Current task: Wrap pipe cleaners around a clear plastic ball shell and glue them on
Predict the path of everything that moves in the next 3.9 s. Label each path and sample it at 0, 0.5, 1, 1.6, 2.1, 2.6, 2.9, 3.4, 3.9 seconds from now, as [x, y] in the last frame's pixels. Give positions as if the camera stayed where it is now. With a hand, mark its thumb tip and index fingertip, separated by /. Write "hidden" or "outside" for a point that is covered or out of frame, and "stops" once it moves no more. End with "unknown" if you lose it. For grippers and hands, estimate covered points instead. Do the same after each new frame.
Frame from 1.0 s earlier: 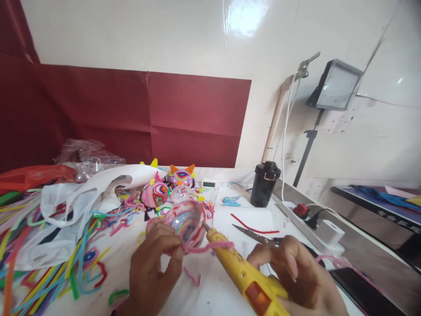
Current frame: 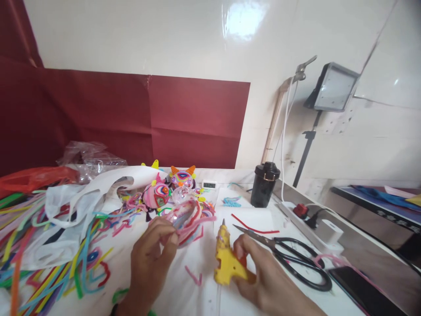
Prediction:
yellow hot glue gun: [228, 262] [230, 295] stops
clear plastic ball shell with pipe cleaner trim: [185, 220] [185, 225] [191, 227] [196, 232] [202, 239] [204, 239] [201, 237] stops
long pink pipe cleaner: [196, 225] [205, 233] [206, 240] [207, 237] [210, 246] [209, 250] [204, 251] [206, 253] [208, 250]
left hand: [175, 232]/[178, 241] [182, 236]/[183, 247] [187, 242]/[190, 252] [190, 246]/[192, 257] [189, 247]/[192, 260] [192, 247]/[193, 257] [200, 252]/[204, 255] [199, 250]/[202, 261] [197, 248]/[197, 259]
right hand: [242, 278]/[243, 265] [232, 272]/[229, 251] [218, 232]/[221, 241] [213, 225]/[218, 234] [214, 235]/[210, 235] [216, 240]/[218, 249] [214, 241]/[212, 251] [207, 248]/[206, 256] [215, 258]/[207, 244]

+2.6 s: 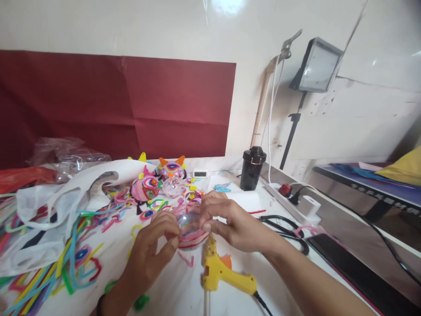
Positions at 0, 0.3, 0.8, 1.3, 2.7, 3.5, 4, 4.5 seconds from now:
clear plastic ball shell with pipe cleaner trim: [189, 226] [186, 224] [182, 226] [184, 227] [178, 218] [179, 220] [185, 227] [190, 229]
long pink pipe cleaner: [195, 236] [190, 238] [191, 239] [192, 236] [187, 225] [190, 233] [195, 243] [196, 243]
left hand: [178, 235]/[179, 244] [187, 238]/[190, 241] [185, 237]/[188, 247] [183, 235]/[183, 246] [171, 234]/[175, 241] [174, 239]/[180, 246] [181, 244]/[188, 252] [186, 241]/[188, 248]
right hand: [201, 225]/[203, 234] [198, 227]/[197, 236] [193, 234]/[192, 242] [197, 243]/[190, 230] [197, 215]/[205, 224] [196, 231]/[186, 224] [200, 239]/[198, 240] [201, 239]/[202, 244]

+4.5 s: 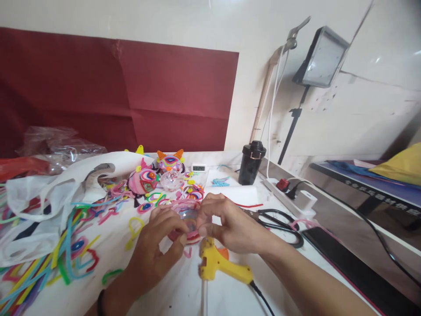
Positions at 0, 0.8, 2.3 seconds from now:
long pink pipe cleaner: [194, 235] [193, 230] [194, 226]
left hand: [184, 233]/[186, 240] [188, 233]/[190, 228] [182, 223]/[183, 230]
right hand: [199, 231]/[201, 236] [202, 228]/[204, 232] [197, 230]/[192, 219]

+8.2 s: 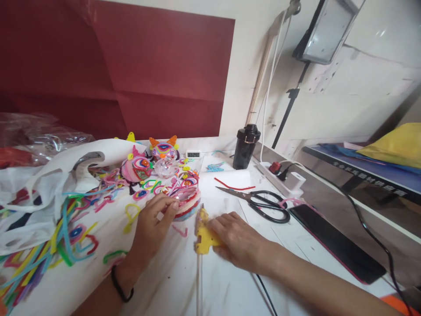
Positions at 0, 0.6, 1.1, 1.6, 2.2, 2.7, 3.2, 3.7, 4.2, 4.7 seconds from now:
yellow hot glue gun: [208, 236] [230, 212] [223, 228] [225, 227] [226, 227] [226, 234] stops
right hand: [217, 250]/[210, 236] [238, 222]/[236, 208] [241, 238]/[236, 220] [239, 243]/[240, 221] [239, 241]/[244, 221] [241, 243]/[248, 224] [239, 244]/[250, 225] stops

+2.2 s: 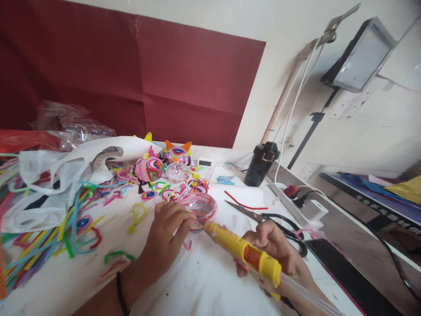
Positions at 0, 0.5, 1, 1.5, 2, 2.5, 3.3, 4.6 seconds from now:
yellow hot glue gun: [243, 251] [243, 259] [244, 260] [242, 262] [243, 258] [242, 261] [231, 248] [229, 270]
left hand: [190, 217]/[195, 226] [191, 218]/[196, 226] [191, 218]/[196, 225] [191, 218]/[196, 226] [190, 217]/[195, 223] [191, 218]/[195, 224] [186, 209]/[188, 218] [192, 218]/[194, 228]
right hand: [259, 271]/[262, 247] [261, 274]/[267, 251] [258, 274]/[269, 253] [260, 280]/[270, 254] [259, 275]/[273, 253] [256, 276]/[272, 254] [241, 263]/[241, 245] [202, 222]/[200, 221]

